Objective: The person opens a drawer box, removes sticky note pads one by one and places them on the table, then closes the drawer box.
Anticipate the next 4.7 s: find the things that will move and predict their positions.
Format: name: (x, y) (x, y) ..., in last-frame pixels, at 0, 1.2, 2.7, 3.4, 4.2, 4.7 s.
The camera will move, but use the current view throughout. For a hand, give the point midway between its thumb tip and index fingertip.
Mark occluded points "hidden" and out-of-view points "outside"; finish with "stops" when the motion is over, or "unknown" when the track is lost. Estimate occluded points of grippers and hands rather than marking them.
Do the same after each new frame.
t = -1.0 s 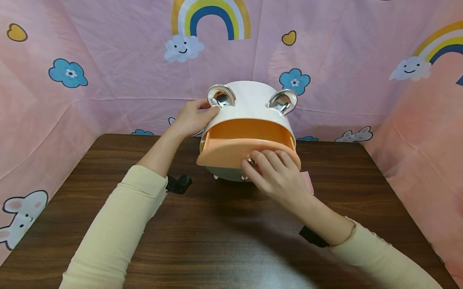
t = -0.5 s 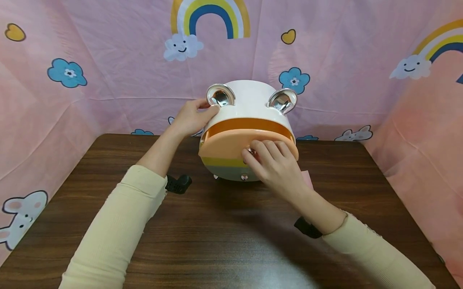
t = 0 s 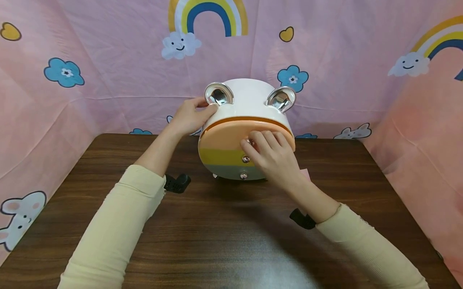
right hand: (240, 141) (240, 135) (237, 148) (235, 160) (237, 157) (237, 156)

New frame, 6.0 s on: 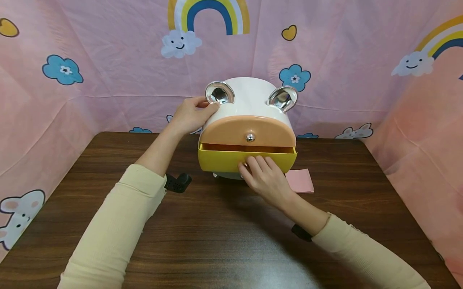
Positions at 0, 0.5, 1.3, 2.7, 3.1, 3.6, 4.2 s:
yellow drawer: (247, 159) (248, 162) (249, 169) (248, 176) (248, 178) stops
right hand: (237, 164) (238, 171) (239, 185) (239, 202) (240, 207) (240, 210) (238, 214)

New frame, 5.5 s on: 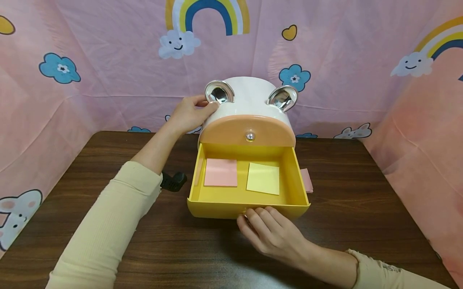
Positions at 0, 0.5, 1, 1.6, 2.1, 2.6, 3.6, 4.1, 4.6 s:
right hand: (238, 219) (239, 221) (238, 222) (237, 222) (240, 212) (234, 210) (224, 181) (219, 173) (216, 176)

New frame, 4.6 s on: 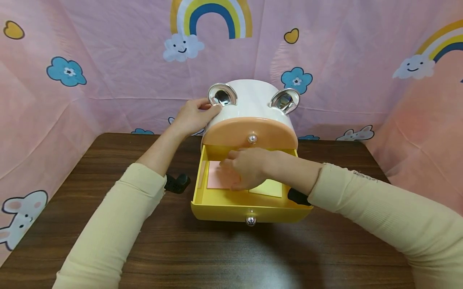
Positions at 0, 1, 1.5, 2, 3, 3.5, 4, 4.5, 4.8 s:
pink sticky note pad: (224, 175) (223, 175) (225, 175) (229, 177) (240, 178) (247, 174) (259, 171) (274, 167) (283, 163)
right hand: (219, 177) (217, 175) (218, 176) (222, 179) (235, 180) (241, 177) (252, 174) (267, 170) (275, 167)

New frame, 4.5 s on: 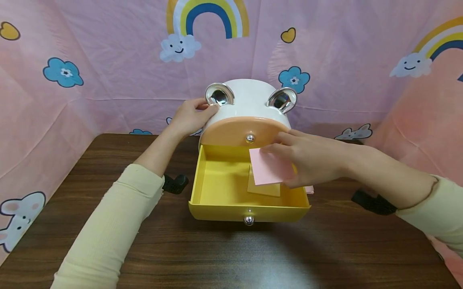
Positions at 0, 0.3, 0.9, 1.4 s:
pink sticky note pad: (271, 166) (279, 162) (298, 154) hidden
right hand: (264, 169) (273, 166) (289, 159) unknown

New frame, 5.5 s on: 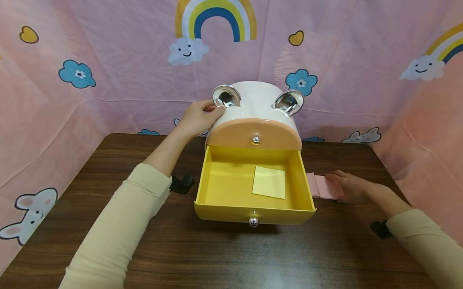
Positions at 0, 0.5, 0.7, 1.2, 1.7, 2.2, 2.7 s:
right hand: (323, 188) (321, 188) (321, 187) (321, 186) (321, 183) (321, 175) (319, 168)

